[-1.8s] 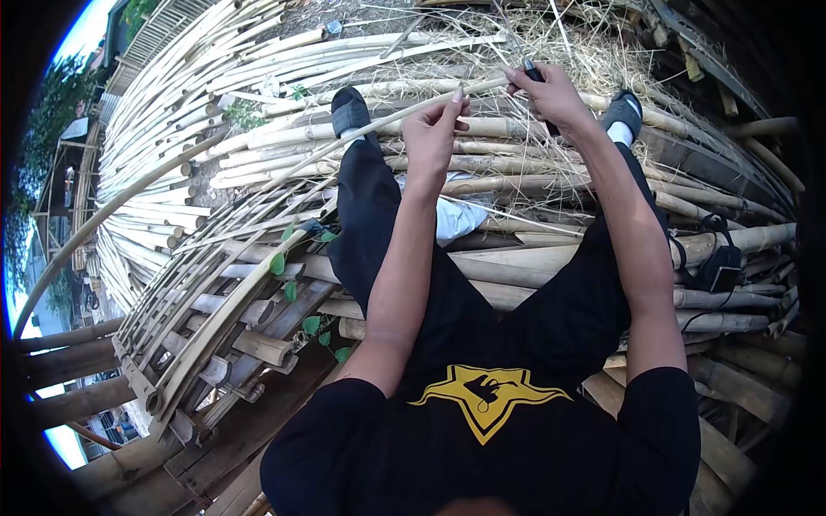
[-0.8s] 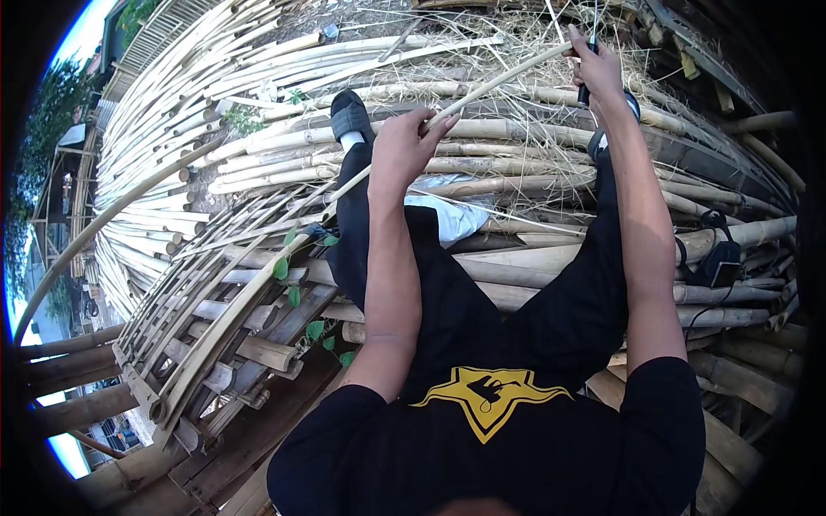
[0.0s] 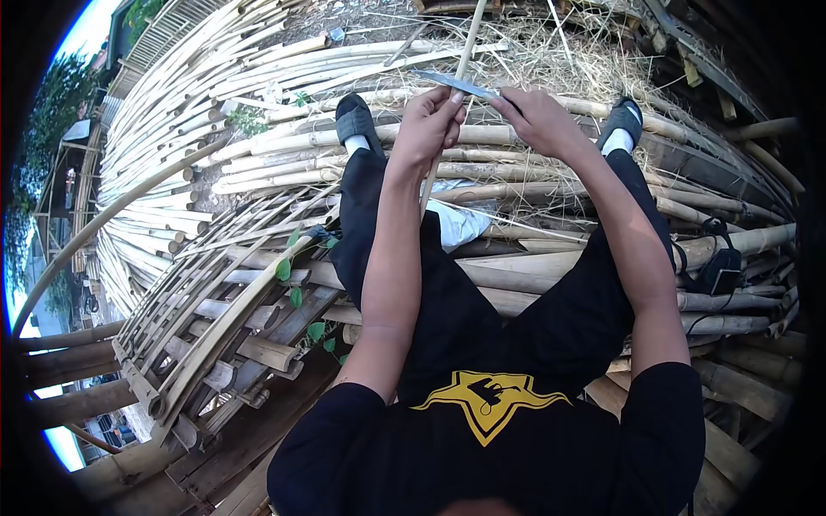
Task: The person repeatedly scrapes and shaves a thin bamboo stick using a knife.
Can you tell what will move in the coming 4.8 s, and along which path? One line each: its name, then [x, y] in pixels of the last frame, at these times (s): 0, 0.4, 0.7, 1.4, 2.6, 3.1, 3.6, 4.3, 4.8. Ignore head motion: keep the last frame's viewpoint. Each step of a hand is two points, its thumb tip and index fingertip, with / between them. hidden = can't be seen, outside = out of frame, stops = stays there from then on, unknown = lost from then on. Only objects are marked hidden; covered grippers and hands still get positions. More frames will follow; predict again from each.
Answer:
thin bamboo stick: [456, 93] [470, 110] [466, 116] [480, 117] [501, 144] [487, 167] [462, 164] [461, 172] [425, 138]
knife with black handle: [488, 95] [493, 117] [495, 104] [497, 104] [528, 74] [508, 101] [499, 107] [509, 93] [511, 99]
left hand: [462, 96]/[466, 104] [478, 115]/[480, 122] [474, 120]/[482, 124] [485, 118]/[493, 117] [507, 147]/[512, 147] [498, 130]/[508, 137] [479, 127]/[488, 128] [475, 134]/[485, 128] [397, 94]/[395, 95]
right hand: [494, 101]/[510, 107] [493, 117]/[503, 126] [498, 105]/[513, 115] [500, 107]/[515, 118] [510, 73]/[516, 95] [504, 103]/[515, 127] [504, 109]/[520, 118] [511, 95]/[528, 106] [495, 107]/[509, 122]

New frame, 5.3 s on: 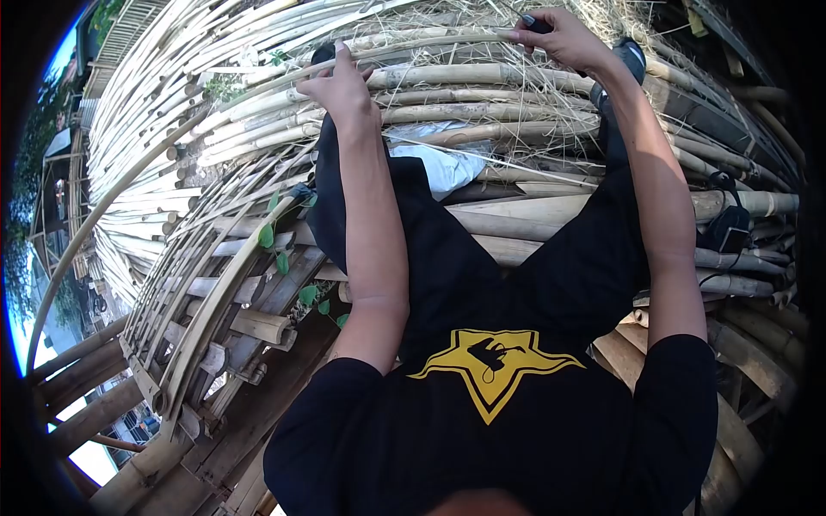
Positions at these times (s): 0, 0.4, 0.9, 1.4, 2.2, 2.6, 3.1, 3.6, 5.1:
thin bamboo stick: [394, 48] [413, 40] [404, 87] [410, 82] [404, 83] [408, 81] [406, 79] [401, 80] [407, 77]
knife with black handle: [527, 19] outside outside [531, 8] outside [527, 7] outside [525, 5] [515, 5]
left hand: [335, 46]/[316, 60] [354, 35]/[282, 49] [445, 61]/[433, 63] [445, 58]/[436, 60] [441, 55]/[433, 58] [439, 56]/[431, 60] [438, 55]/[428, 61] [432, 56]/[422, 62] [440, 54]/[431, 60]
right hand: [508, 34]/[517, 37] [533, 3]/[544, 17] outside [527, 6]/[530, 27] outside/[556, 28] [529, 4]/[548, 31] outside/[555, 27] outside/[546, 31] [518, 2]/[534, 33]

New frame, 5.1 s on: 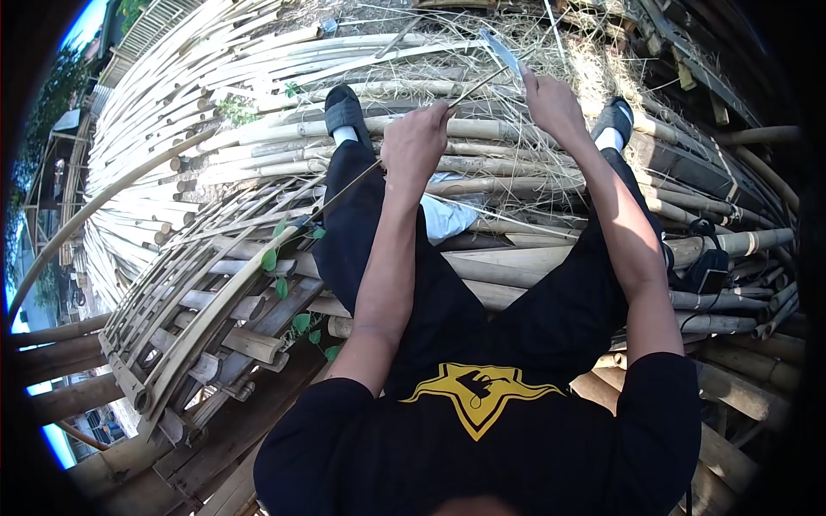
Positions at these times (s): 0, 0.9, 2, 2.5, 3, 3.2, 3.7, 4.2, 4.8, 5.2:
knife with black handle: [520, 70] [515, 82] [480, 107] [477, 106] [472, 105] [475, 108] [469, 100] [548, 56] [524, 72] [518, 75]
right hand: [523, 68]/[534, 96] [512, 82]/[524, 112] [467, 106]/[497, 137] [462, 105]/[491, 135] [466, 102]/[497, 142] [456, 109]/[493, 143] [465, 96]/[500, 138] [543, 55]/[552, 78] [523, 69]/[530, 88] [525, 74]/[536, 97]

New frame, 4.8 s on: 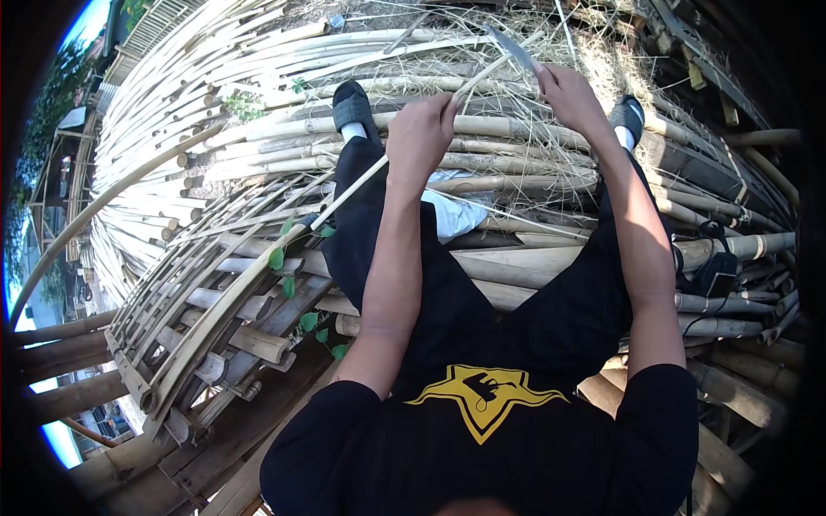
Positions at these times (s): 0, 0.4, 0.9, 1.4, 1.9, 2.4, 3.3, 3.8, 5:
thin bamboo stick: [425, 125] [432, 125] [434, 123] [423, 123] [426, 127] [421, 130] [433, 112] [472, 98] [486, 86]
knife with black handle: [536, 70] [530, 72] [549, 61] [518, 78] [533, 70] [512, 86] [495, 91] [506, 70] [526, 62]
left hand: [459, 103]/[448, 110] [467, 102]/[456, 107] [470, 103]/[463, 101] [457, 102]/[448, 103] [459, 101]/[449, 105] [455, 107]/[446, 111] [464, 90]/[467, 97] [493, 78]/[501, 79] [502, 62]/[501, 62]
right hand: [535, 67]/[542, 86] [537, 72]/[549, 95] [554, 60]/[564, 84] [526, 78]/[539, 100] [534, 69]/[546, 90] [514, 87]/[525, 107] [486, 95]/[504, 103] [513, 78]/[526, 93] [529, 67]/[541, 84]

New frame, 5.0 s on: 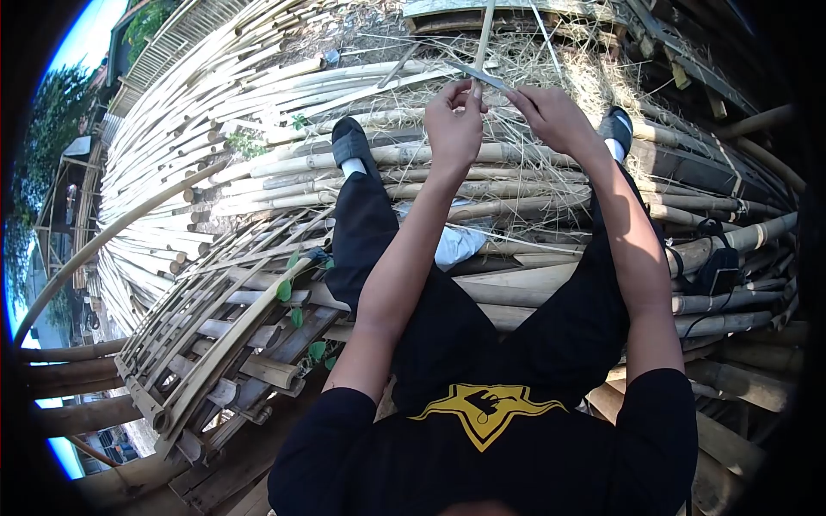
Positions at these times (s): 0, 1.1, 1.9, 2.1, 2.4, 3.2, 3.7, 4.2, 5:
thin bamboo stick: [470, 116] [439, 194] [447, 184] [451, 186] [452, 191] [447, 188] [452, 198] [449, 197] [446, 193]
knife with black handle: [506, 89] [525, 77] [485, 118] [478, 127] [488, 120] [487, 118] [499, 111] [546, 81] [480, 133]
left hand: [482, 92]/[483, 92] [454, 141]/[470, 141] [452, 127]/[467, 132] [457, 133]/[469, 142] [460, 137]/[468, 146] [461, 137]/[470, 140] [463, 139]/[473, 144] [459, 141]/[470, 147] [461, 130]/[468, 137]
right hand: [509, 94]/[523, 109] [528, 79]/[542, 98] [487, 123]/[500, 126] [484, 130]/[499, 136] [490, 125]/[506, 131] [490, 122]/[508, 130] [498, 114]/[520, 122] [537, 74]/[553, 95] [487, 138]/[502, 144]

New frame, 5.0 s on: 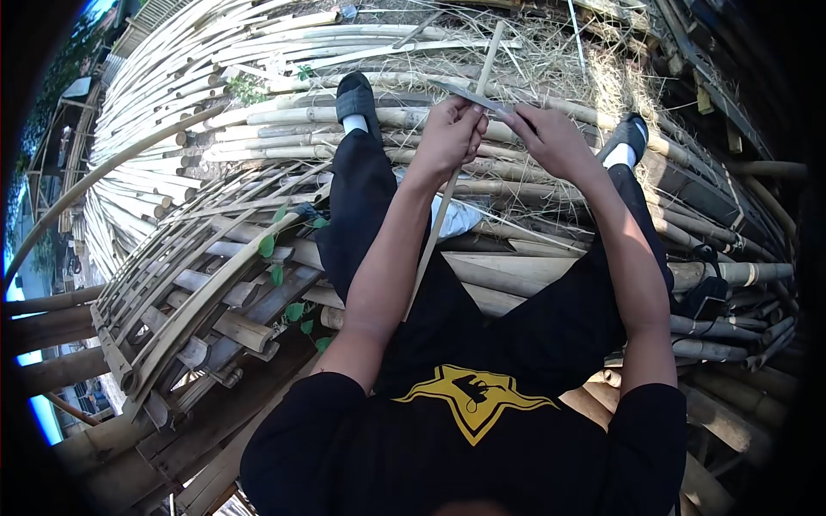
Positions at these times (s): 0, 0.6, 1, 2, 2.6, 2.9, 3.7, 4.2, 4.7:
thin bamboo stick: [456, 165] [453, 169] [456, 173] [438, 194] [443, 188] [435, 192] [507, 147] [497, 127] [523, 94]
knife with black handle: [501, 110] [518, 101] [566, 71] [570, 75] [501, 108] [576, 81] [587, 60] [618, 52] [557, 76]
left hand: [483, 102]/[488, 110] [482, 105]/[489, 114] [479, 109]/[491, 109] [479, 119]/[487, 123] [474, 107]/[485, 108] [466, 120]/[482, 119] [515, 121]/[530, 132] [504, 121]/[510, 139] [507, 122]/[515, 135]
right hand: [509, 116]/[521, 125] [516, 105]/[533, 113] [563, 71]/[573, 95] [571, 75]/[584, 96] [503, 114]/[517, 125] [577, 78]/[590, 98] [560, 54]/[565, 69] [605, 47]/[597, 60] [527, 74]/[536, 93]

